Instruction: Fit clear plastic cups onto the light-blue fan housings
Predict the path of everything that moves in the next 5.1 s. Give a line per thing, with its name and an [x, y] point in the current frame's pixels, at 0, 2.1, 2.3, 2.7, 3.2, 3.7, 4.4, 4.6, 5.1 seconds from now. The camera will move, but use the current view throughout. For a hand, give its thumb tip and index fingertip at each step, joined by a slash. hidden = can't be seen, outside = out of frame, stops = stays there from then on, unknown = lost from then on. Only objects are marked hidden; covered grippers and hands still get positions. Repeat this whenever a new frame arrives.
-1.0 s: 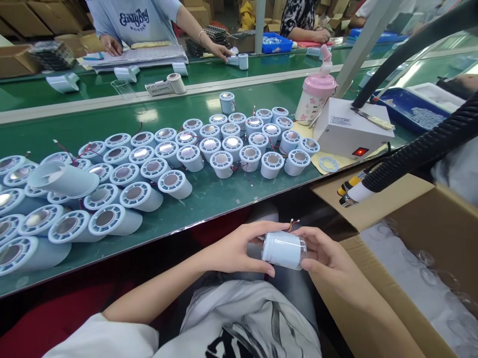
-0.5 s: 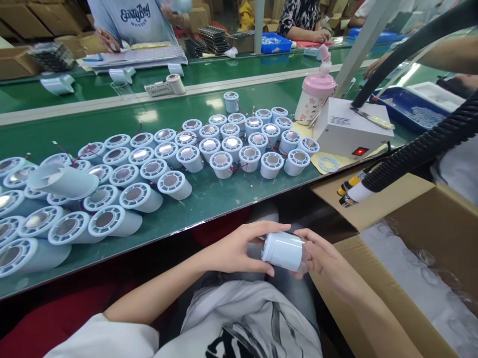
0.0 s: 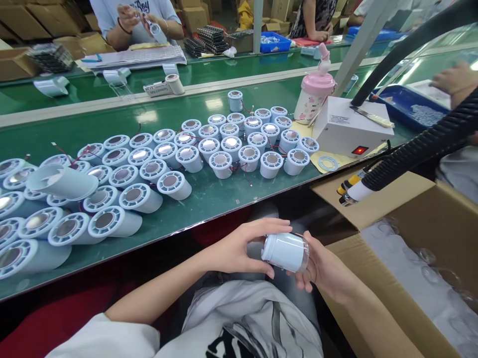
light-blue fan housing: [284, 252] [194, 86] stops
clear plastic cup: [290, 253] [197, 90] stops
light-blue fan housing: [174, 185] [174, 185] [174, 185] [193, 205] [250, 219] [271, 237] [282, 238] [283, 240] [287, 245]
clear plastic cup: hidden hidden hidden hidden [285, 235] [296, 239] [287, 240] [289, 243] [293, 248]
left hand: [275, 284]/[294, 232] [158, 123]/[163, 145] [188, 172]/[167, 176] [206, 208]/[195, 195] [250, 222]/[253, 210] [284, 243]/[282, 230] [286, 264]/[291, 223] [285, 264]/[290, 220] [284, 278]/[296, 223]

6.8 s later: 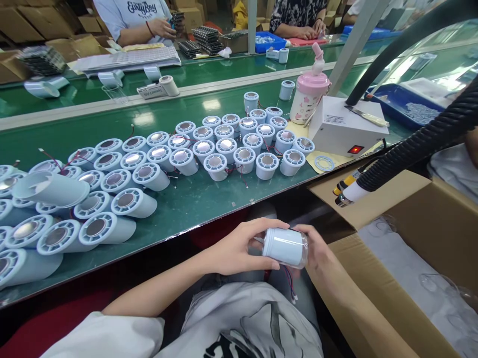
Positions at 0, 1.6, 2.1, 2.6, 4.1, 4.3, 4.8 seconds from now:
light-blue fan housing: [284, 247] hidden [241, 105] stops
clear plastic cup: [289, 249] hidden [241, 107] stops
light-blue fan housing: [217, 166] [217, 166] [214, 168] [229, 217] [280, 249] [282, 245] [284, 253]
clear plastic cup: hidden hidden hidden [301, 258] [287, 251] [287, 248] [290, 256]

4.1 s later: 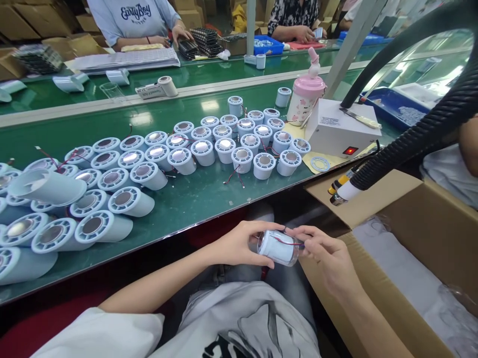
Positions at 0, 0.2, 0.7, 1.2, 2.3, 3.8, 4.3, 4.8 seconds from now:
light-blue fan housing: [276, 247] [278, 243] [280, 251] [280, 252] [280, 248] hidden [229, 90] [229, 90]
clear plastic cup: [282, 249] [283, 246] [285, 252] [285, 253] [285, 250] hidden [229, 94] [229, 94]
light-blue fan housing: [242, 159] [242, 159] [242, 159] [242, 159] [242, 159] [242, 159] [235, 156] [239, 192]
left hand: [278, 272]/[285, 230] [279, 260]/[281, 225] [275, 283]/[290, 230] [273, 284]/[291, 232] [280, 274]/[286, 230] unknown
right hand: [303, 245]/[302, 258] [290, 264]/[285, 246] [297, 269]/[294, 243] [297, 253]/[290, 238] [296, 240]/[285, 250] unknown

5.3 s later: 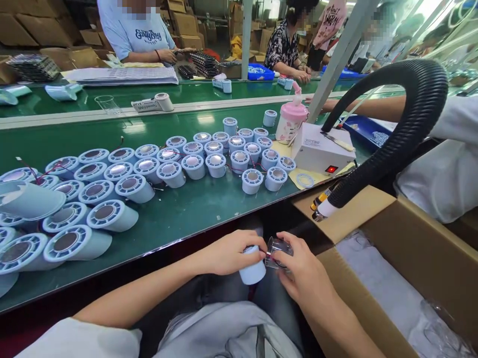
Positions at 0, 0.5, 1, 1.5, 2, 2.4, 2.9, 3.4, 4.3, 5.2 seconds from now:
light-blue fan housing: [252, 266] [266, 262] [270, 263] [270, 270] [269, 274] [268, 275] [297, 238] [304, 225] hidden hidden
clear plastic cup: [279, 253] [274, 264] [276, 265] [277, 272] [274, 276] [275, 277] [303, 246] [311, 234] outside hidden
left hand: [267, 259]/[268, 262] [268, 292]/[282, 249] [269, 291]/[280, 242] [264, 306]/[282, 249] [261, 308]/[280, 254] [259, 311]/[280, 255] [298, 254]/[304, 216] [311, 231]/[316, 215] unknown
right hand: [285, 268]/[269, 259] [287, 252]/[289, 271] [284, 284]/[281, 258] [287, 281]/[282, 257] [288, 263]/[280, 262] [287, 252]/[278, 274] [306, 234]/[292, 244] [309, 222]/[297, 230] outside [444, 314]/[443, 320]

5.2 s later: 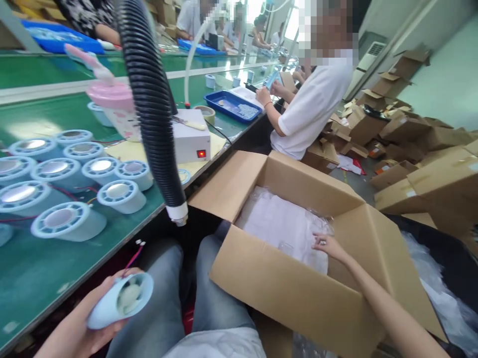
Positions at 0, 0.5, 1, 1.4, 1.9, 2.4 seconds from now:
clear plastic cup: [320, 240] [172, 299] outside outside outside outside
right hand: [312, 230]/[314, 233] [198, 305]/[179, 302] [171, 309]/[186, 332] outside/[163, 322] outside/[170, 317] [162, 332]/[176, 319]

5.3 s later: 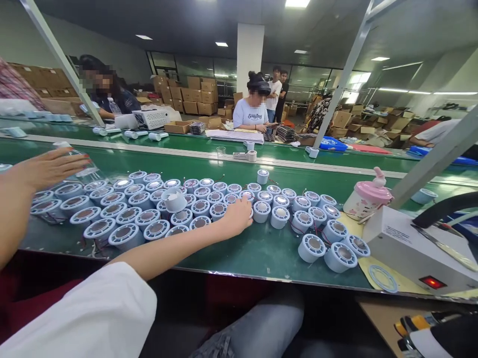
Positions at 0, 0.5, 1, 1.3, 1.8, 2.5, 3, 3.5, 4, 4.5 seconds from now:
light-blue fan housing: [246, 202] [252, 271] [287, 341] outside outside [305, 342] [316, 354] outside stops
left hand: [251, 223]/[250, 212] [264, 253]/[255, 267] [302, 293]/[290, 352] [319, 319]/outside [311, 298]/outside outside/[323, 337] outside/[331, 345] outside/[345, 351] outside/[349, 357] outside/[350, 354]

